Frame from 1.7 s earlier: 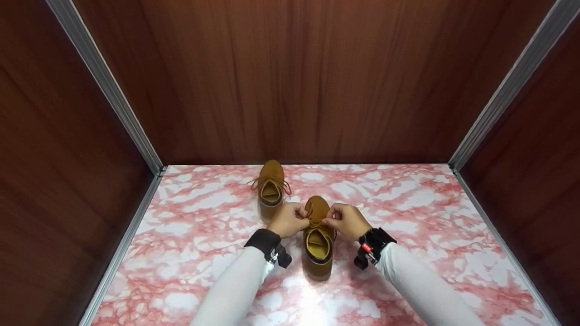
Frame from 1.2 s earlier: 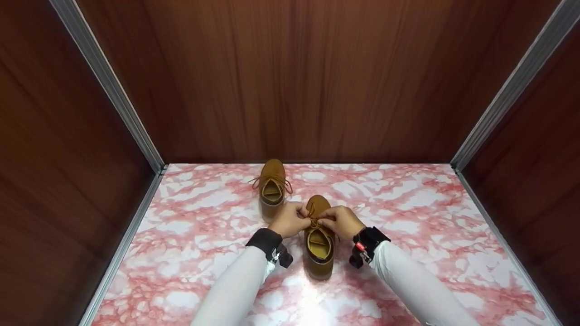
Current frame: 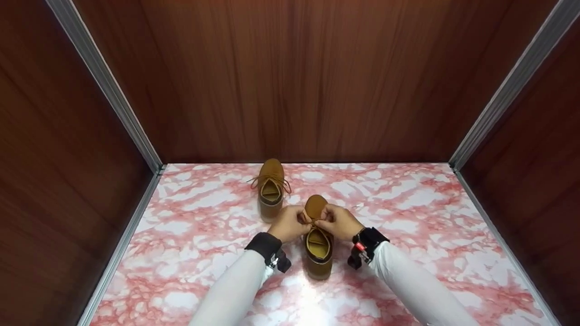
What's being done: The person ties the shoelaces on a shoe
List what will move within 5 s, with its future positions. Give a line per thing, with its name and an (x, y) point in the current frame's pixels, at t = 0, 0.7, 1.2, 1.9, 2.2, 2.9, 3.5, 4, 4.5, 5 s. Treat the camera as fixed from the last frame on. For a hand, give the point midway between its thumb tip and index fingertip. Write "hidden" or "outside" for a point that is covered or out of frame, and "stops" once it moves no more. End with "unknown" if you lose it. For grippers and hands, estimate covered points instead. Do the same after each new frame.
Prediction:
left hand: (314, 222) (315, 224) (312, 213) (318, 217) (318, 218) (315, 219) (306, 216) (297, 218) (294, 221) (302, 215)
right hand: (324, 219) (327, 221) (326, 221) (325, 222) (327, 222) (334, 232) (341, 223) (348, 217) stops

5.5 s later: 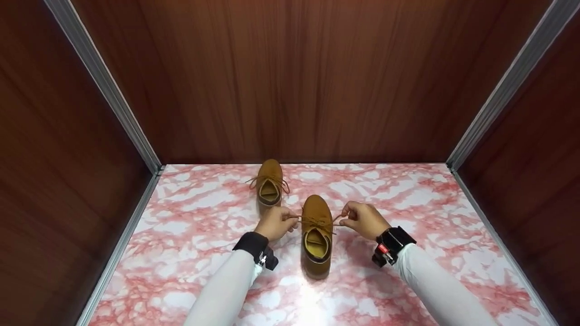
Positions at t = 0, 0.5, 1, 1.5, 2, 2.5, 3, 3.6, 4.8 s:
left hand: (302, 217) (298, 223) (297, 226) (296, 226) (292, 228) (289, 229) (295, 234) (295, 232) (303, 237)
right hand: (346, 217) (345, 216) (345, 213) (348, 213) (353, 218) (357, 220) (350, 230) (352, 222) (343, 237)

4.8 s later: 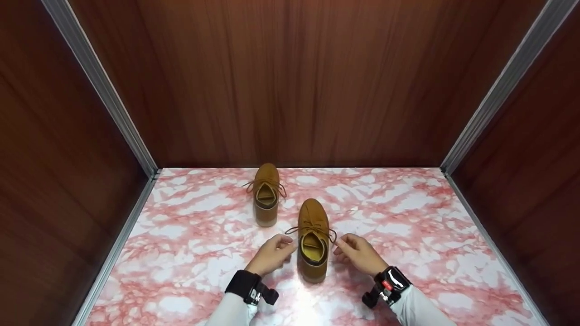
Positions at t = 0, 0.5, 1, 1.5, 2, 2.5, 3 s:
tan lace-up shoe: (313, 239) (313, 239) (314, 239) (313, 238) (309, 207) (307, 199) (305, 195)
left hand: (300, 240) (308, 247) (310, 248) (312, 247) (306, 216) (305, 205) (302, 201)
right hand: (340, 240) (330, 249) (330, 248) (329, 246) (326, 217) (323, 204) (321, 199)

